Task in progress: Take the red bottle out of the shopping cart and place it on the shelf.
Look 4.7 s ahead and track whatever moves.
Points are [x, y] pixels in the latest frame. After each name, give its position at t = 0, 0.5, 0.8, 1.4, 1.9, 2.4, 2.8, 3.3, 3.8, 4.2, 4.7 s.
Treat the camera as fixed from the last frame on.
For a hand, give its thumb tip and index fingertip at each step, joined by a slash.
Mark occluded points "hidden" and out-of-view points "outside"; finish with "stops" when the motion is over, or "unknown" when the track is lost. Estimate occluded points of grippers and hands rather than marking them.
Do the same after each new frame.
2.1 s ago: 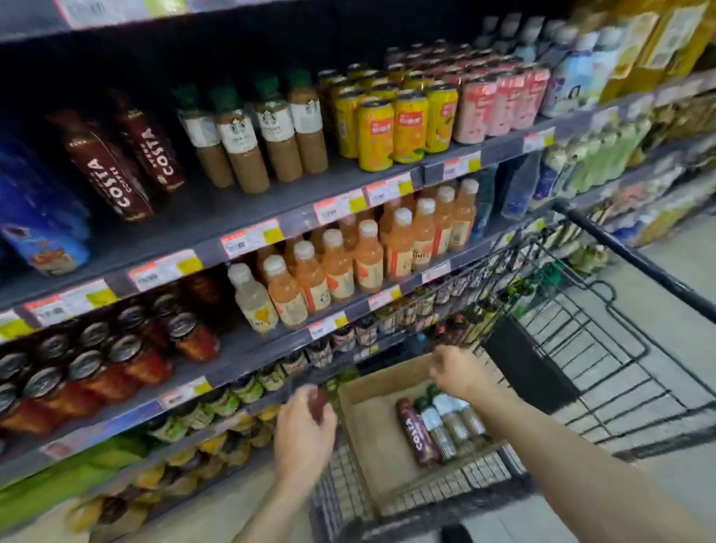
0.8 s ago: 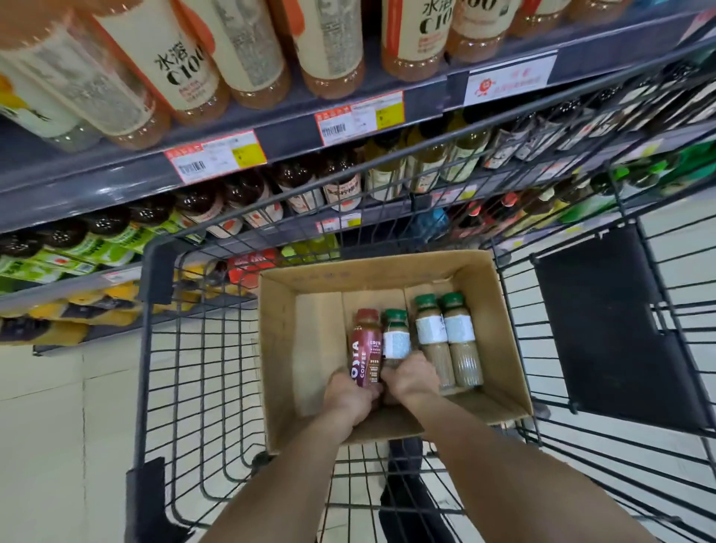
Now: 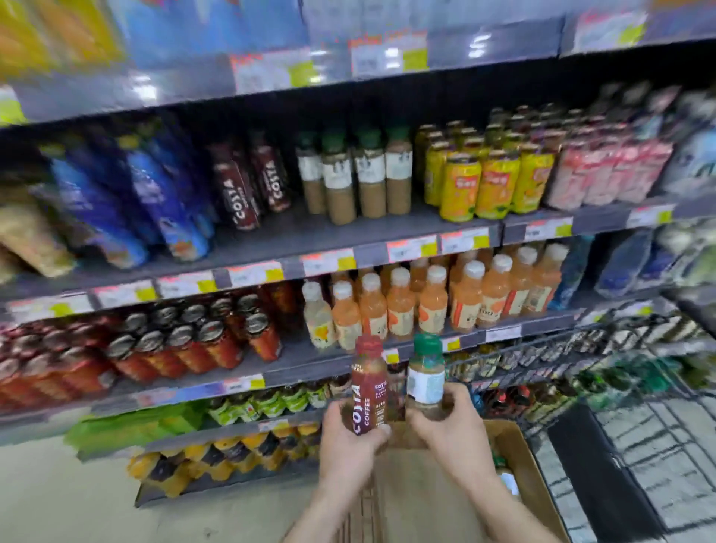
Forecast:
red Costa coffee bottle: [367, 389] [263, 297] [249, 233] [267, 195] [265, 193] [265, 184] stops
green-capped Starbucks bottle: [425, 381] [337, 295] [333, 255] [337, 203] [346, 190] [362, 187] [311, 179] [306, 189] [311, 186] stops
left hand: [391, 432]/[363, 408] [284, 345]/[250, 321] [275, 266]/[237, 254] [294, 215]/[257, 208] [285, 221]/[256, 214] [281, 213]/[255, 204] [287, 218]/[283, 204] [315, 223]/[303, 204] [321, 216]/[304, 196] [320, 272]/[318, 251] [353, 459]/[350, 435]
right hand: [409, 415]/[432, 392] [314, 324]/[345, 297] [314, 285]/[343, 258] [324, 228]/[348, 202] [334, 215]/[355, 190] [349, 209]/[371, 185] [300, 202]/[320, 180] [320, 217]/[331, 208] [346, 261]/[348, 241] [366, 291]/[366, 270] [437, 428]/[446, 406]

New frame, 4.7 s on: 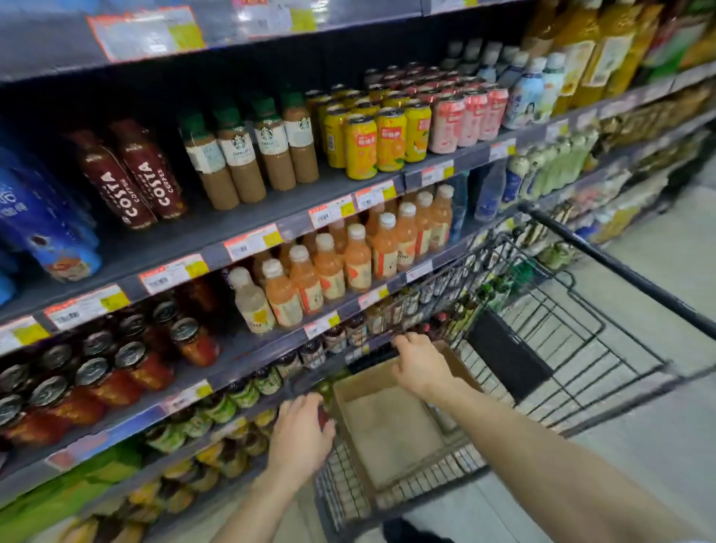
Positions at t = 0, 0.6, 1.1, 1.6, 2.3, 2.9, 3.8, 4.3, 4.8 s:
green-capped Starbucks bottle: hidden [437, 403] [437, 403] [424, 400] [381, 335] [284, 276] [219, 176] [210, 184] [212, 181]
green-capped Starbucks bottle: hidden [454, 382] [448, 389] [442, 392] [412, 320] [330, 255] [308, 156] stops
left hand: [333, 414]/[323, 396] [435, 435]/[423, 419] [442, 412]/[425, 410] [440, 414]/[422, 413] [407, 357]/[379, 346] [316, 308]/[280, 286] [249, 201]/[219, 192] [238, 211]/[209, 198] [239, 204]/[208, 197]
right hand: [395, 361]/[396, 342] [464, 410]/[465, 396] [457, 402]/[457, 400] [439, 414]/[451, 409] [406, 353]/[419, 336] [318, 295]/[337, 262] [302, 181]/[314, 159] [311, 183]/[318, 155] [308, 184]/[321, 162]

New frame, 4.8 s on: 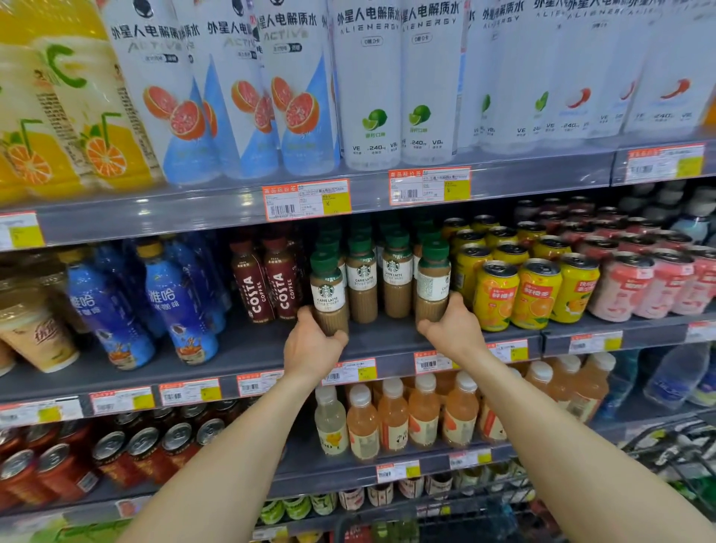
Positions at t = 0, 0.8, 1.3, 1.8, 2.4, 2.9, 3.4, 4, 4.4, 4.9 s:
green-capped Starbucks bottle: [397, 275] [397, 275] [397, 275] [397, 275] [397, 278] [400, 288] stops
left hand: [345, 329]/[320, 313] [343, 327]/[320, 314] [347, 327]/[322, 312] [343, 291]/[303, 267] [350, 295]/[306, 242] [347, 333]/[316, 309] [344, 331]/[320, 320] [343, 330]/[320, 315] [345, 329]/[317, 308] [308, 297]/[299, 287]
right hand: [421, 321]/[443, 299] [413, 318]/[447, 301] [420, 308]/[443, 286] [403, 241]/[413, 210] [389, 252]/[387, 226] [397, 263]/[389, 235] [353, 244]/[352, 212] [356, 258]/[348, 240] [410, 229]/[417, 207] [452, 215]/[454, 208]

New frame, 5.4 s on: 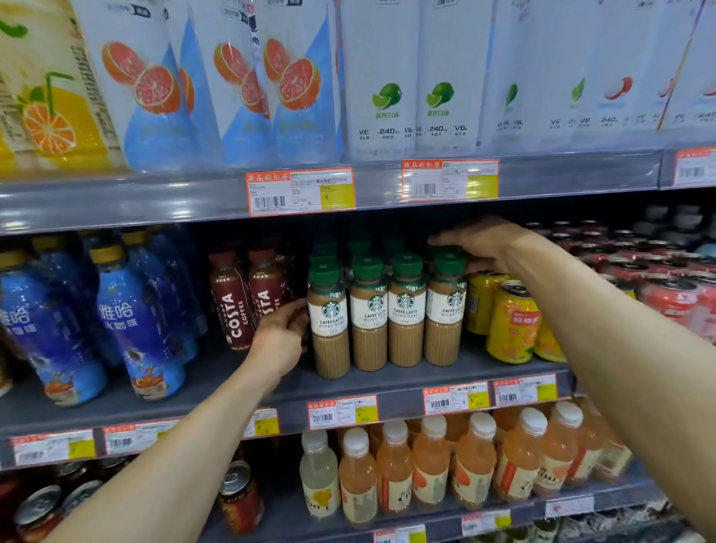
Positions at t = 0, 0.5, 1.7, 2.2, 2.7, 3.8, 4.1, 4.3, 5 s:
red Costa coffee bottle: [267, 290] [267, 290] [267, 290] [267, 290] [267, 296] [268, 306] [269, 310] stops
left hand: [301, 318]/[310, 298] [310, 323]/[314, 306] [334, 359]/[314, 322] [245, 351]/[227, 324] [253, 338]/[233, 311] [245, 359]/[225, 339] [248, 359]/[224, 339] [247, 363]/[225, 342] [245, 365]/[223, 342]
right hand: [428, 241]/[434, 238] [428, 235]/[436, 237] [431, 344]/[459, 332] [295, 401]/[307, 367] [255, 340]/[301, 303] [266, 354]/[288, 339] [268, 357]/[288, 341] [255, 360]/[286, 342] [259, 358]/[288, 345]

